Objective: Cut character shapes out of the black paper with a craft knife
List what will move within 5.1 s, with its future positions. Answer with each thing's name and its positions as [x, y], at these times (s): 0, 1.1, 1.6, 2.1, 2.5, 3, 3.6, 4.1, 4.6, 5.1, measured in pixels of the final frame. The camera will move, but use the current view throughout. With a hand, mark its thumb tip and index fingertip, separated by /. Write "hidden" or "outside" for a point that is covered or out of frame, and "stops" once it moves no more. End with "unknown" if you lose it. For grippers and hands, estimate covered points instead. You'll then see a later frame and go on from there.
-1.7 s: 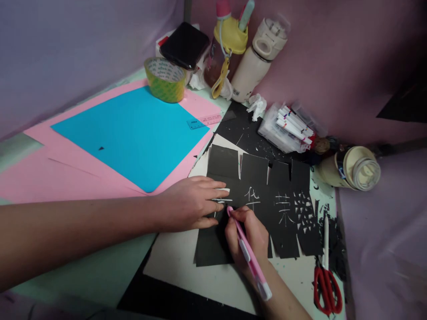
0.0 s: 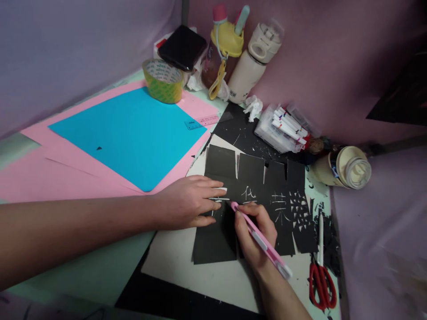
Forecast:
pink craft knife: [261, 239] [258, 232] [255, 239] [247, 249] [249, 252] [252, 258] [255, 245] [252, 241] [254, 250] [259, 251]
right hand: [239, 215]/[238, 216] [234, 216]/[231, 212] [232, 216]/[229, 216] [230, 216]/[226, 218] [231, 219]/[226, 222] [233, 225]/[228, 232] [234, 217]/[232, 219] [231, 215]/[229, 216] [232, 218]/[231, 226] [233, 222]/[235, 233]

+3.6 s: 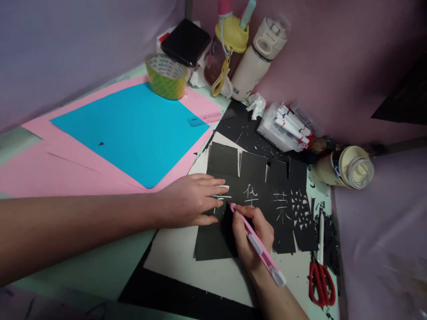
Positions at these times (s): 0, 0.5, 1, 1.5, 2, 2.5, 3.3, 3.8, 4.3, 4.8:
pink craft knife: [257, 243] [254, 239] [256, 247] [261, 249] [257, 240] [254, 239] [250, 244] [250, 251] [253, 243] [246, 248]
right hand: [237, 215]/[234, 217] [234, 213]/[232, 213] [234, 215]/[233, 224] [235, 220]/[237, 231] [235, 212]/[233, 214] [231, 214]/[231, 214] [230, 213]/[228, 215] [231, 216]/[228, 222] [233, 215]/[230, 215] [229, 213]/[226, 215]

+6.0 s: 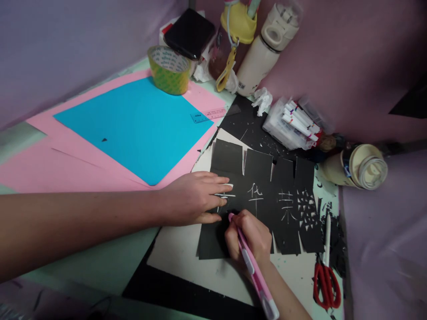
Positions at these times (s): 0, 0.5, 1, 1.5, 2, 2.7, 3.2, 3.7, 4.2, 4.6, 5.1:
pink craft knife: [253, 265] [249, 255] [246, 248] [251, 258] [255, 263] [264, 244] [265, 242] [265, 242] [263, 237] [264, 237] [265, 234]
right hand: [233, 222]/[231, 233] [232, 215]/[228, 218] [232, 211]/[227, 213] [233, 218]/[232, 231] [234, 222]/[234, 236] [237, 212]/[237, 217] [236, 211]/[238, 218] [238, 211]/[238, 217] [236, 209]/[237, 213] stops

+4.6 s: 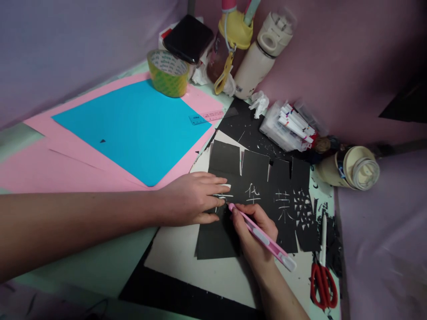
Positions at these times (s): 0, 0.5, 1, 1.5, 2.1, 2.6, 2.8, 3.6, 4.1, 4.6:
pink craft knife: [262, 236] [262, 234] [265, 222] [265, 221] [267, 221] [264, 221] [264, 221] [264, 219] [262, 218] [267, 216]
left hand: [220, 216]/[225, 204] [219, 215]/[224, 204] [218, 216]/[223, 205] [218, 216]/[223, 206] [217, 216]/[223, 206] [217, 216]/[228, 201] [217, 215]/[230, 194] [228, 197]/[226, 200] [229, 196]/[226, 198] [232, 184]/[228, 186]
right hand: [234, 210]/[235, 214] [233, 209]/[234, 215] [235, 210]/[238, 215] [235, 214]/[236, 216] [238, 208]/[240, 213] [233, 207]/[234, 208] [235, 206]/[236, 205] [242, 206]/[238, 202] [241, 206]/[235, 205] [248, 202]/[243, 199]

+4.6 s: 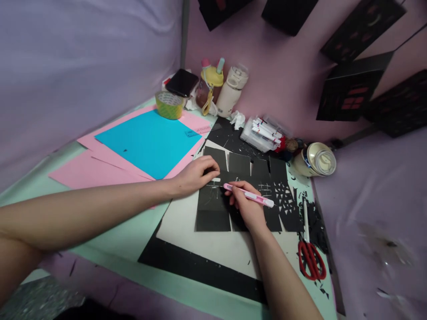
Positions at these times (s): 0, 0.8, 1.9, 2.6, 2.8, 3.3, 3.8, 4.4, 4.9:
pink craft knife: [248, 195] [226, 196] [253, 193] [275, 200] [274, 200] [277, 213] [234, 196] [214, 193] [246, 187]
black paper with cut-out characters: [251, 181] [255, 200] [241, 182] [252, 183] [252, 185] [248, 191] [251, 189] [250, 187] [235, 188]
left hand: [219, 173]/[217, 176] [220, 186]/[220, 187] unknown
right hand: [232, 186]/[230, 185] [225, 190]/[224, 177] [246, 187]/[252, 180] [274, 190]/[278, 182] [273, 190]/[276, 183] [273, 196]/[264, 183] [225, 185]/[228, 170] [218, 186]/[209, 177] [246, 185]/[252, 171]

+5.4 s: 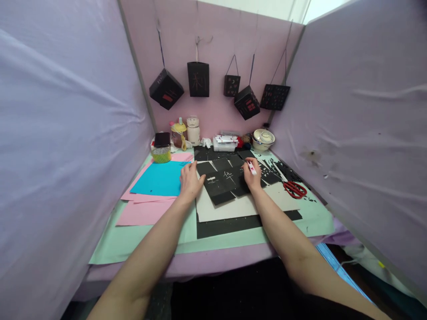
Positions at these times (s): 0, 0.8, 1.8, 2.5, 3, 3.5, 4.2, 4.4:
pink craft knife: [252, 167] [253, 167] [255, 168] [256, 169] [255, 168] [255, 167] [252, 173] [241, 170]
right hand: [246, 164]/[245, 160] [248, 168]/[247, 162] [248, 165]/[249, 163] [248, 165]/[248, 163] [247, 164]/[247, 163] [244, 161]/[245, 162] [244, 165]/[241, 164] [232, 164]/[227, 166]

